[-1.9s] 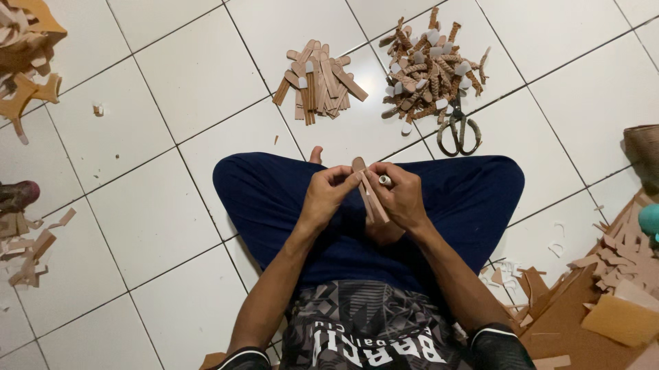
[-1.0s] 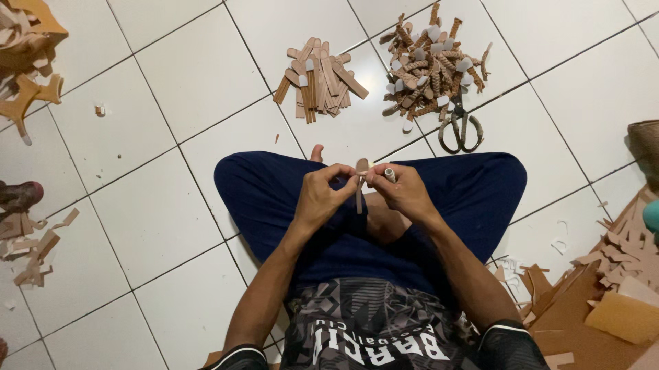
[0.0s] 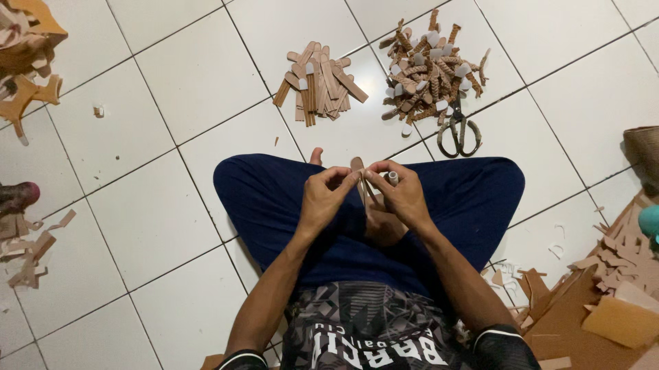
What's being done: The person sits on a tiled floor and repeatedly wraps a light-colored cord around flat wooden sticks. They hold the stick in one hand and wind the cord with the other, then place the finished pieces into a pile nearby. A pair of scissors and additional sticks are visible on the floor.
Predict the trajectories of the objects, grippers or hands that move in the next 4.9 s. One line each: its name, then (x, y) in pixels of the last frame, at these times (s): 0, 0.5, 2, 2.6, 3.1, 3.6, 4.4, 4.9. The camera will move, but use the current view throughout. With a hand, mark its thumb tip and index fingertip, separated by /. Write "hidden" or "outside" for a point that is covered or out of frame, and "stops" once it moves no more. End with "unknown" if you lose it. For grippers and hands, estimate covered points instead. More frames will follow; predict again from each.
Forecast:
small white tube: (392, 178) (391, 179) (396, 181) (394, 182) (391, 180) (385, 187) (385, 187) (381, 192)

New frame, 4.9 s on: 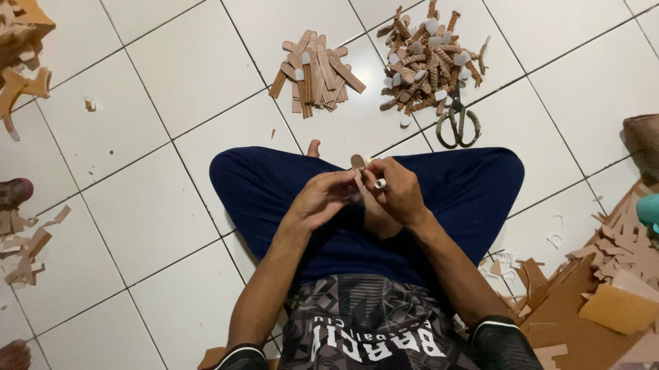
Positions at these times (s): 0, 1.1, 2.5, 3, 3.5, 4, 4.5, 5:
tan flat strip with rounded tip: (361, 180) (367, 177) (363, 170) (363, 170) (361, 166) (357, 163) (360, 163) (365, 163)
small white tube: (380, 184) (392, 175) (386, 170) (384, 163) (396, 160) (381, 172) stops
left hand: (349, 172)/(358, 176) (358, 174)/(361, 168) (361, 175)/(362, 171) (358, 167)/(353, 161) (359, 171)/(360, 167) (355, 166)/(358, 162) (357, 167)/(355, 164) (360, 165)/(363, 167)
right hand: (363, 173)/(371, 168) (370, 168)/(366, 168) (368, 171)/(368, 170) (366, 164)/(363, 169) (374, 163)/(371, 159) (365, 169)/(364, 164) (366, 167)/(363, 164) (368, 162)/(371, 157)

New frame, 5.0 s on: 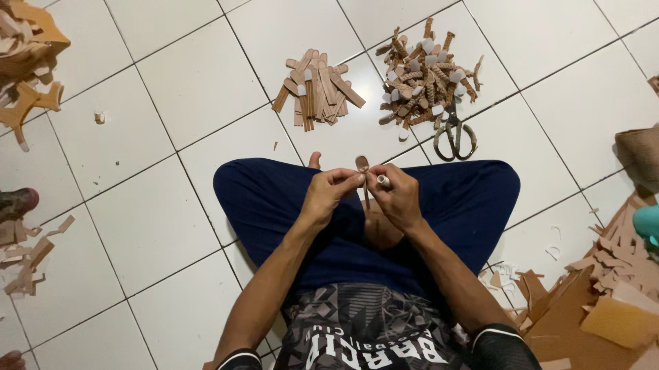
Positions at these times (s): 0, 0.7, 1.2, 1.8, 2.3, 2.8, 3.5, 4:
small white tube: (383, 181) (378, 182) (380, 179) (378, 177) (390, 170) (386, 171) (379, 173) (382, 178)

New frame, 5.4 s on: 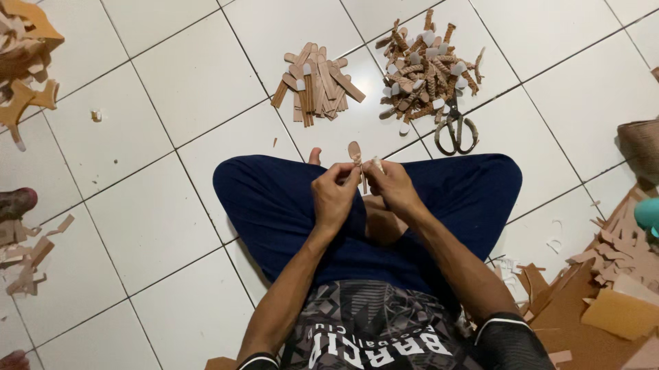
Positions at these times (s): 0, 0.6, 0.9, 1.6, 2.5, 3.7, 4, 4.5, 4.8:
small white tube: (378, 165) (377, 171) (375, 178) (379, 175) (380, 181) (385, 168) (381, 168) (380, 163) (372, 171)
right hand: (366, 162)/(364, 177) (359, 164)/(358, 157) (363, 175)/(360, 166) (362, 175)/(361, 173) (363, 178)/(365, 172) (365, 164)/(362, 164) (362, 171)/(359, 159) (362, 156)/(355, 155) (361, 170)/(362, 163)

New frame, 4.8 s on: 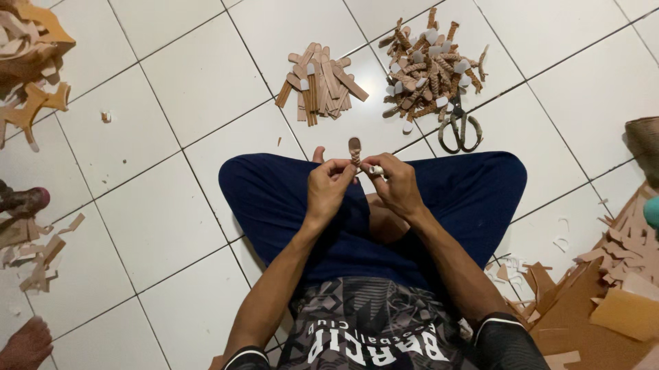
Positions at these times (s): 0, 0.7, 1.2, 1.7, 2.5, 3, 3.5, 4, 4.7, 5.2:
small white tube: (376, 170) (378, 172) (375, 179) (387, 178) (382, 171) (382, 171) (381, 170) (384, 165) (383, 169) (376, 179)
left hand: (353, 166)/(355, 166) (356, 161)/(358, 168) (356, 171)/(354, 180) (357, 174)/(359, 167) (354, 174)/(356, 168) (352, 174)/(349, 173) (359, 171)/(358, 168) (360, 175)/(362, 171) (353, 169)/(353, 169) (354, 171)/(359, 178)

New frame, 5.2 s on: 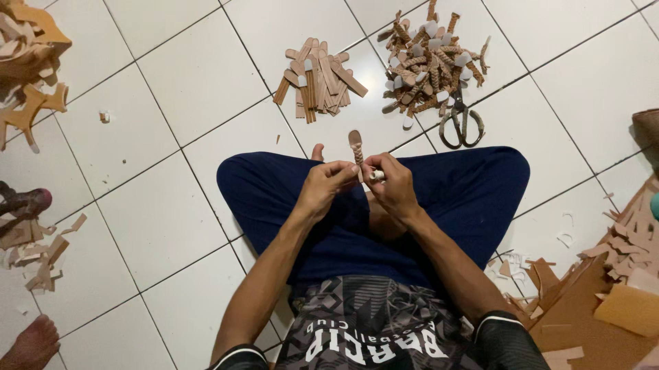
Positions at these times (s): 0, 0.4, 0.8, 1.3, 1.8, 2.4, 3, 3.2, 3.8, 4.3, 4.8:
tan flat strip with rounded tip: (358, 154) (357, 151) (357, 148) (362, 153) (354, 147) (352, 158) (357, 145) (359, 132) (357, 134) (359, 129) (351, 130)
small white tube: (377, 176) (381, 172) (382, 167) (379, 161) (390, 161) (375, 173) (388, 159) (394, 149) (391, 148) (396, 152) (397, 145)
left hand: (354, 168)/(360, 174) (354, 168)/(353, 159) (356, 168)/(355, 164) (356, 166)/(351, 161) (358, 166)/(361, 164) (355, 174)/(350, 176) (363, 165)/(365, 159) (366, 150)/(368, 147) (364, 153)/(369, 149) (366, 153)/(363, 147) (366, 146)/(363, 140)
right hand: (362, 170)/(367, 165) (364, 168)/(360, 167) (364, 165)/(363, 159) (363, 163)/(362, 170) (367, 162)/(365, 158) (364, 179)/(367, 167) (372, 160)/(372, 158) (374, 148)/(371, 146) (377, 147)/(376, 145) (375, 149)/(372, 146) (373, 142)/(369, 144)

